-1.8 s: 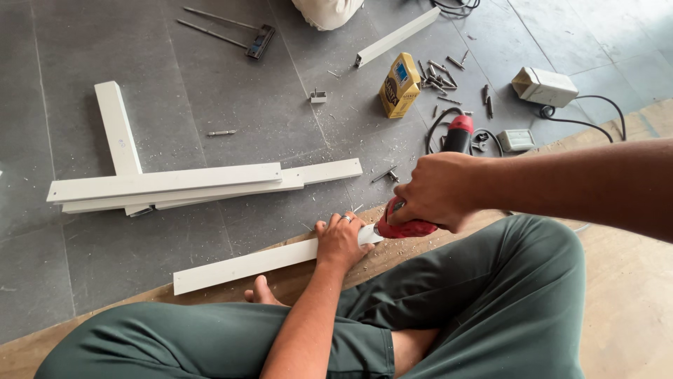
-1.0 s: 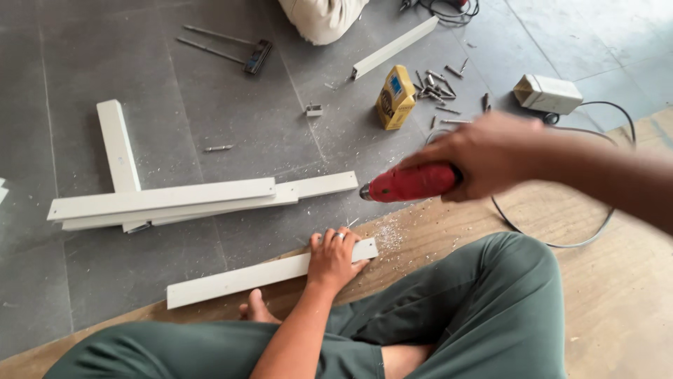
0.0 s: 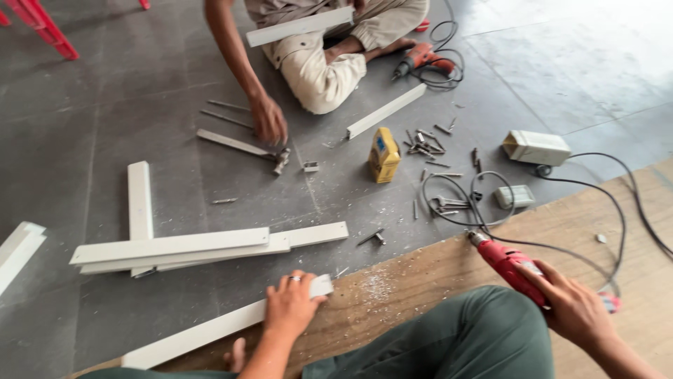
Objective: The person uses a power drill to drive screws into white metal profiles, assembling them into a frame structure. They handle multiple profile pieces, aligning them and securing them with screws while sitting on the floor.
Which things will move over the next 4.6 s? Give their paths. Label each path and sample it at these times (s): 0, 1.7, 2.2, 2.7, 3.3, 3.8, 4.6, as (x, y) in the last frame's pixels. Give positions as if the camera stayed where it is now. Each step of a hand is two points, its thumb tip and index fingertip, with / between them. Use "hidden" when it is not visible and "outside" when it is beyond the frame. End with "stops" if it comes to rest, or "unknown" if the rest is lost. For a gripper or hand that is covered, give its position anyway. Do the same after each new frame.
red power drill: (517, 270) (302, 302) (309, 310) (320, 321) (327, 330) (327, 326) (324, 322)
left hand: (322, 299)/(309, 275) (298, 268)/(294, 278) (276, 260)/(277, 279) (300, 262)/(297, 276) (300, 281)/(306, 283) (308, 280)/(309, 291) (306, 269)/(306, 283)
right hand: (528, 302)/(520, 262) (325, 331)/(313, 295) (327, 329)/(319, 288) (357, 344)/(342, 296) (292, 263)/(284, 250) (312, 255)/(317, 256) outside/(319, 376)

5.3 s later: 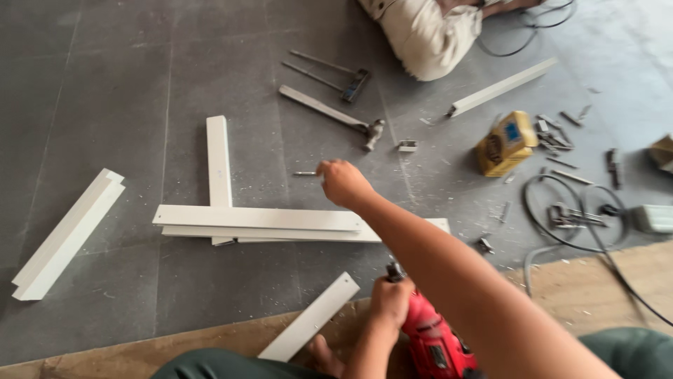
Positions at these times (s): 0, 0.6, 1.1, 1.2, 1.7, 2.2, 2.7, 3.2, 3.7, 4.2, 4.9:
red power drill: (431, 337) (432, 334) (432, 339) (430, 339) (429, 327) (415, 316) (421, 323) (421, 319) (478, 330) (500, 335) (460, 341)
long white metal profile: (310, 319) (310, 319) (310, 319) (310, 319) (310, 319) (310, 319) (310, 319) (310, 319) (310, 319) (278, 350) (280, 306)
metal screwdriver bit: (306, 174) (379, 190) (382, 244) (383, 245) (365, 233) (333, 217) (335, 220) (333, 234) (412, 248) (422, 273) hidden
left hand: (414, 274)/(417, 286) (423, 274)/(421, 284) (417, 275)/(414, 281) (417, 274)/(414, 278) (406, 256)/(398, 271) (379, 237)/(375, 248) (385, 244)/(380, 255) (377, 247)/(374, 257) (452, 256)/(447, 266) (265, 338)/(257, 327) (272, 288)/(277, 279)
right hand: (307, 173)/(303, 163) (378, 199)/(369, 173) (386, 259)/(375, 237) (386, 259)/(375, 238) (433, 302)/(422, 268) (448, 323)/(442, 284) (451, 329)/(453, 309) (458, 323)/(451, 298) (443, 326)/(445, 274) (478, 349)/(466, 308) (360, 286)/(358, 251)

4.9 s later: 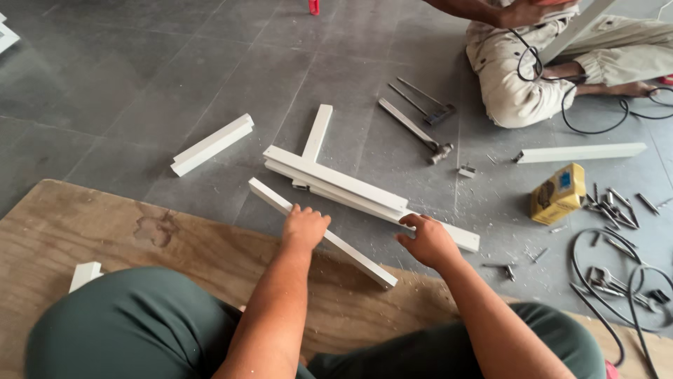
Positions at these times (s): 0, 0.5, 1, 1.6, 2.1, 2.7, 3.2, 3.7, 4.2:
long white metal profile: (323, 233) (297, 218) (289, 221) (292, 213) (291, 216) (285, 217) stops
long white metal profile: (335, 178) (324, 173) (302, 212) (334, 211) (330, 215) (318, 206) (315, 205) (314, 208) (287, 253)
short white metal profile: (84, 277) (84, 277) (84, 277) (84, 277) (84, 277) (84, 277) (69, 331) (124, 194) (237, 185)
left hand: (321, 222)/(326, 220) (293, 212)/(301, 209) (273, 224)/(275, 204) (278, 203)/(286, 202) (265, 196)/(269, 187) (163, 219)/(157, 211) (94, 361)/(68, 369) (158, 219)/(129, 222) (252, 208)/(258, 208)
right hand: (386, 233)/(394, 214) (360, 199)/(371, 178) (358, 238)/(363, 221) (364, 219)/(365, 232) (366, 225)/(370, 237) (346, 229)/(359, 209) (343, 228)/(352, 210) (350, 230)/(351, 212) (314, 253)/(310, 245)

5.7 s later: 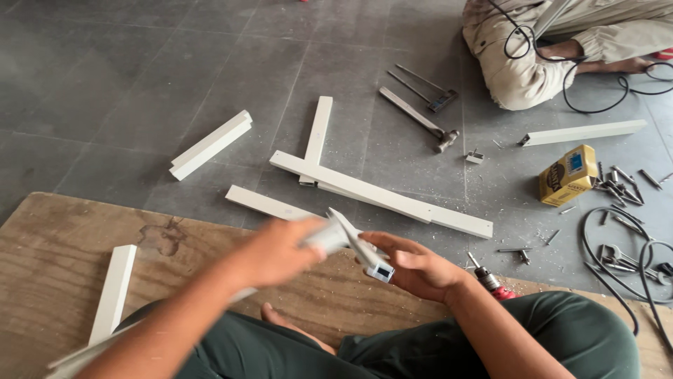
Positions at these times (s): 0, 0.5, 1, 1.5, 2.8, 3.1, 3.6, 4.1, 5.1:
long white metal profile: (237, 295) (289, 316) (355, 281) (352, 199) (314, 218) (323, 245) (295, 263) (260, 269) (284, 290)
short white metal profile: (360, 244) (361, 210) (400, 162) (390, 62) (321, 59) (330, 108) (272, 157) (254, 149) (244, 149)
yellow cardboard screw box: (568, 176) (568, 176) (568, 176) (566, 175) (516, 178) stops
long metal screw: hidden hidden hidden hidden hidden (441, 200) (362, 223) (345, 240) (348, 233)
left hand: (318, 251)/(323, 219) (366, 311)/(368, 285) (408, 240)/(401, 265) (389, 154)/(382, 178) (357, 156)/(363, 195) (369, 187)/(370, 226) (316, 200)/(327, 229) (304, 193)/(310, 225) (306, 212)/(313, 228)
right hand: (392, 252)/(359, 236) (386, 226)/(359, 229) (396, 183)/(370, 199) (551, 165)/(583, 156) (560, 197)/(560, 206) (465, 206)/(456, 204) (386, 234)/(377, 228) (368, 251)/(361, 245) (363, 246)/(358, 238)

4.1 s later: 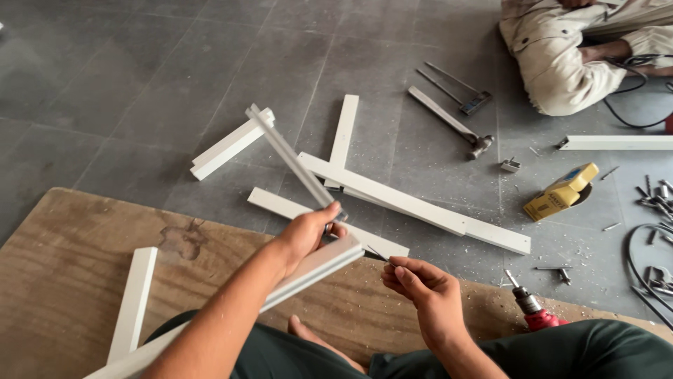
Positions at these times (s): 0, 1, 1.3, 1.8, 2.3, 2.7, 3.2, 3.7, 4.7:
long white metal profile: (289, 283) (314, 306) (306, 311) (313, 310) (314, 306) (322, 308) (308, 309) (302, 302) (301, 298)
short white metal profile: (296, 162) (285, 158) (287, 190) (283, 193) (279, 193) (282, 196) (277, 198) (269, 188) (268, 174)
long metal screw: (377, 254) (383, 248) (365, 274) (365, 276) (361, 274) (348, 262) (328, 247) (323, 238) (319, 235)
left hand: (336, 203)/(342, 237) (339, 224)/(344, 240) (322, 223)/(332, 243) (323, 225)/(333, 242) (321, 225)/(337, 245) (330, 231)/(342, 246) (318, 219)/(336, 241) (310, 209)/(331, 231) (315, 208)/(317, 222)
right hand: (402, 267)/(394, 260) (399, 263)/(393, 253) (388, 291)/(379, 284) (382, 291)/(374, 284) (380, 290)/(373, 284) (374, 286)/(369, 279) (666, 312)/(667, 285) (632, 378)/(641, 368) outside

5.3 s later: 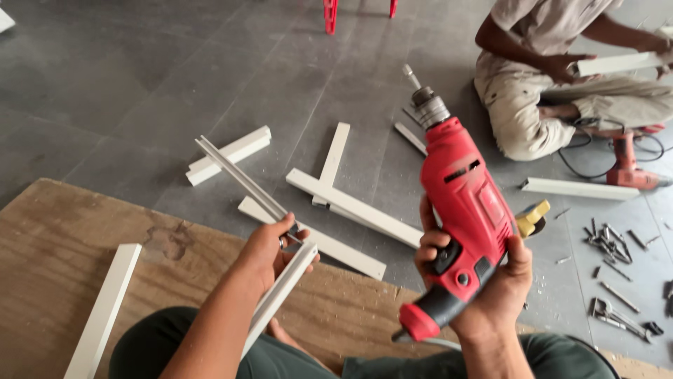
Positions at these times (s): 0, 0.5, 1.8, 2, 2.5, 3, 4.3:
red power drill: (465, 211) (479, 221) (415, 331) (412, 334) (412, 334) (411, 334) (406, 337)
short white metal profile: (248, 184) (248, 182) (239, 189) (240, 191) (233, 190) (234, 188) (225, 191)
metal screwdriver bit: (411, 77) (442, 87) (327, 261) (326, 263) stops
left hand: (290, 213)/(297, 231) (294, 212)/(297, 230) (285, 216)/(298, 229) (282, 217)/(290, 227) (281, 216)/(286, 223) (281, 216)/(285, 224) (279, 223)/(280, 232)
right hand: (520, 240)/(458, 192) (533, 233)/(458, 207) (443, 343)/(409, 329) (441, 342)/(409, 331) (441, 344)/(409, 330) (439, 343)/(406, 336) (437, 343)/(402, 340)

